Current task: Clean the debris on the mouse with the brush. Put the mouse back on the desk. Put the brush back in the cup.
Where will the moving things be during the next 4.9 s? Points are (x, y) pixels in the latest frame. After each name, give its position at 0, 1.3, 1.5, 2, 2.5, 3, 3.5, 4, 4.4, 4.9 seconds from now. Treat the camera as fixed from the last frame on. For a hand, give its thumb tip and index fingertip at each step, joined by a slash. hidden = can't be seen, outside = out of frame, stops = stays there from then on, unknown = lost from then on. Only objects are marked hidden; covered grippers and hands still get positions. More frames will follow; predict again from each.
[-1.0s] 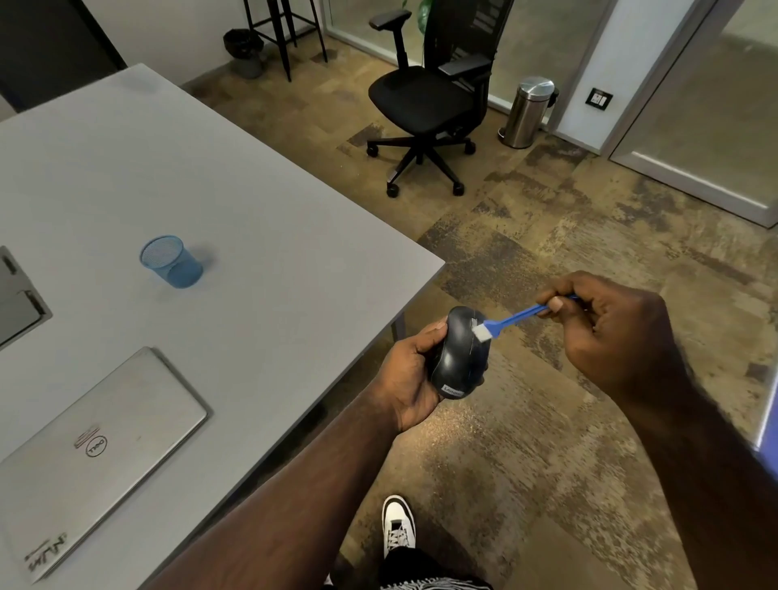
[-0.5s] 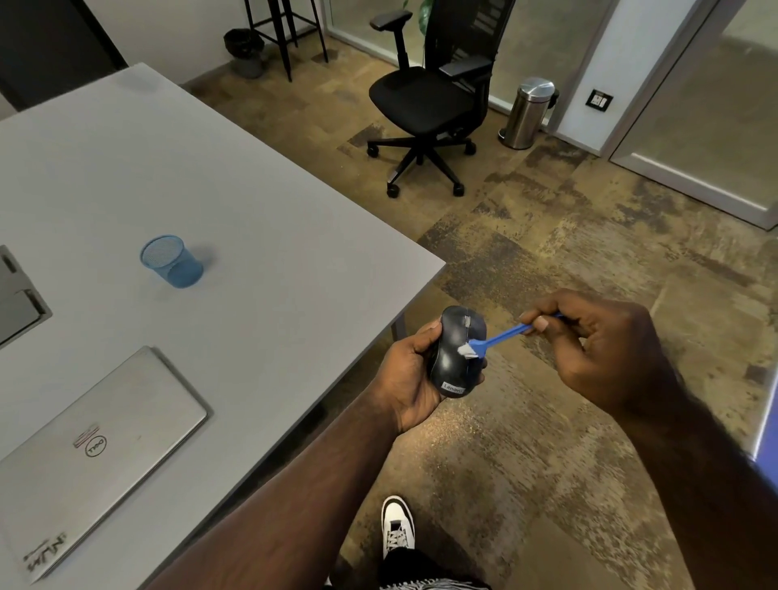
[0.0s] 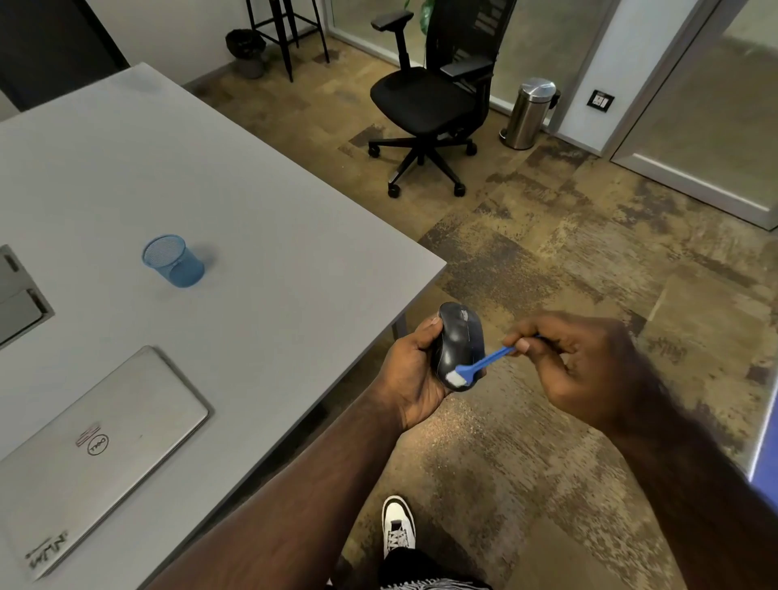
black computer mouse: (458, 347) (460, 351) (454, 350) (372, 335) (262, 338) (238, 339) (248, 343) stops
small blue brush with white bristles: (489, 360) (487, 314) (499, 305) (452, 282) (274, 294) (238, 304) (248, 314) (250, 319) (252, 310) (178, 248)
left hand: (439, 322)/(463, 322) (444, 330)/(468, 326) (436, 324)/(465, 325) (368, 326)/(381, 313) (249, 339)/(255, 331) (229, 338)/(234, 340) (239, 340)/(239, 347) (240, 344)/(240, 351) (202, 355)/(203, 346) (106, 396)/(92, 392)
right hand: (524, 336)/(506, 335) (528, 302)/(510, 294) (539, 296)/(522, 284) (478, 298)/(466, 289) (296, 311)/(289, 313) (261, 316)/(250, 319) (265, 325)/(260, 329) (267, 327)/(266, 332) (271, 311)/(272, 314) (194, 242)/(200, 241)

